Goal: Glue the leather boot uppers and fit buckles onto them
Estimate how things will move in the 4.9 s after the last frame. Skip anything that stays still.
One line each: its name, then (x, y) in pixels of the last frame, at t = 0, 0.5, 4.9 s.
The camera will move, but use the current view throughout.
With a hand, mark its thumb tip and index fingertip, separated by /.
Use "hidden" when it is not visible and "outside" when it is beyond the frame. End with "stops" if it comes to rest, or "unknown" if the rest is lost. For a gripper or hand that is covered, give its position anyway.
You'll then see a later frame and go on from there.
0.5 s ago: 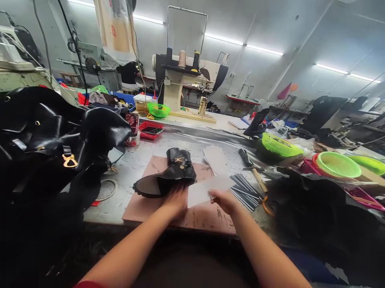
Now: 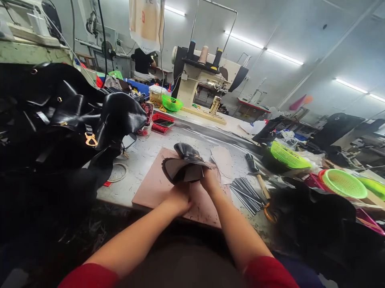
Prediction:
black leather boot upper: (185, 165) (188, 165) (186, 151)
left hand: (193, 201)/(191, 182) (194, 201)/(190, 189) (200, 168)/(196, 167)
right hand: (202, 174)/(196, 162) (203, 175)/(199, 163) (207, 176)/(201, 173)

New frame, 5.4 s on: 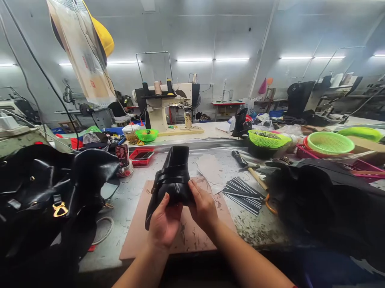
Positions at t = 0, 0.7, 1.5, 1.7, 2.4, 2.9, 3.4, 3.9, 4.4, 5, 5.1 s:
black leather boot upper: (171, 182) (167, 186) (180, 179) (169, 161) (182, 197) (181, 199) (174, 200) (174, 200) (174, 200) (178, 206) (177, 207)
black adhesive strip: hidden hidden hidden hidden (227, 191) (198, 209) (192, 225) (186, 228) (134, 219) (161, 222) (161, 222)
left hand: (168, 194)/(170, 187) (168, 202)/(174, 192) (171, 194)/(175, 184) (175, 200)/(192, 195) (188, 209)/(189, 198) (185, 215)/(187, 212) (191, 222)/(187, 228) (183, 225)/(179, 231) (117, 230)/(114, 227) (151, 235)/(158, 224) (150, 238)/(158, 225)
right hand: (194, 198)/(192, 181) (184, 212)/(179, 187) (192, 190)/(196, 173) (185, 175)/(173, 169) (228, 192)/(225, 189) (207, 207)/(206, 203) (191, 226)/(191, 230) (205, 227)/(209, 230) (172, 231)/(166, 232) (164, 231)/(168, 231) (163, 230)/(168, 231)

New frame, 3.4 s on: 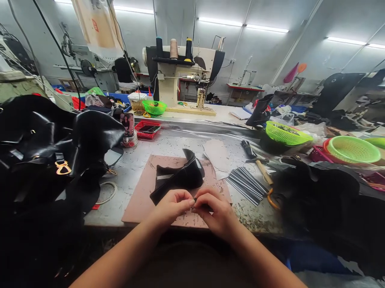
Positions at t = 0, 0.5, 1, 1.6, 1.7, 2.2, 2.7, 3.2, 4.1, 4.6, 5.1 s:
black leather boot upper: (179, 178) (179, 178) (179, 178) (181, 183) (181, 185) (180, 186) (179, 189) (178, 192) (184, 188) (192, 187) (192, 188)
black adhesive strip: (197, 205) (191, 207) (136, 189) (163, 196) (163, 196) (163, 199) (168, 199) (173, 200) hidden hidden hidden
left hand: (197, 202)/(190, 206) (188, 203)/(182, 207) (118, 196)/(115, 193) (153, 206)/(160, 197) (151, 209)/(160, 198) (161, 210)/(163, 199) (165, 213)/(166, 208) (168, 216)/(171, 216) (187, 211)/(184, 211) (195, 211)/(191, 209) (202, 209)/(198, 208)
right hand: (197, 206)/(196, 210) (214, 210)/(216, 213) (175, 206)/(168, 206) (165, 204)/(169, 205) (165, 203)/(169, 205) (165, 203)/(170, 206) (173, 202)/(179, 205) (181, 203)/(185, 206) (192, 198)/(192, 201) (199, 198)/(199, 189) (202, 199)/(200, 190)

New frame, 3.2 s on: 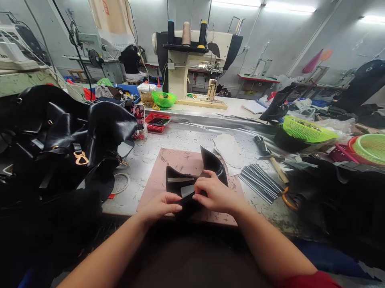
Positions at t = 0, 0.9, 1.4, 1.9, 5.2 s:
black leather boot upper: (194, 186) (201, 181) (208, 182) (209, 182) (244, 159)
left hand: (184, 209)/(186, 208) (202, 205)/(199, 204) (210, 205)/(205, 202) (217, 203)/(212, 202) (296, 159)/(281, 155)
right hand: (195, 196)/(200, 199) (207, 192)/(208, 195) (216, 192)/(213, 183) (218, 194)/(214, 185) outside

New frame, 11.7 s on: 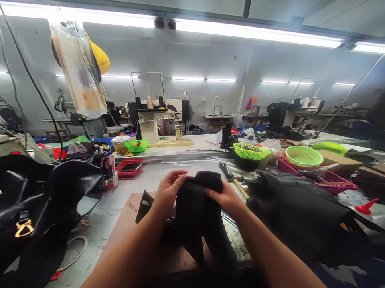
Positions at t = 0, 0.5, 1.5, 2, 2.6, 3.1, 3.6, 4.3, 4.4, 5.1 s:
black leather boot upper: (153, 214) (153, 214) (160, 224) (148, 229) (134, 235) (138, 233) (125, 218) (175, 218) (175, 210) (171, 221)
black fabric boot lining: (202, 216) (206, 220) (202, 240) (193, 235) (182, 229) (128, 250) (119, 223) (185, 248) (192, 235) (179, 218)
left hand: (186, 175)/(186, 174) (192, 193)/(186, 191) unknown
right hand: (204, 189)/(200, 177) (197, 199)/(195, 185) (179, 229)/(176, 231) (185, 211)/(182, 208) (163, 215)/(155, 203) (165, 210)/(160, 198) (126, 243)/(128, 247) (204, 248)/(201, 266) (204, 247)/(198, 260) (189, 227)/(190, 230)

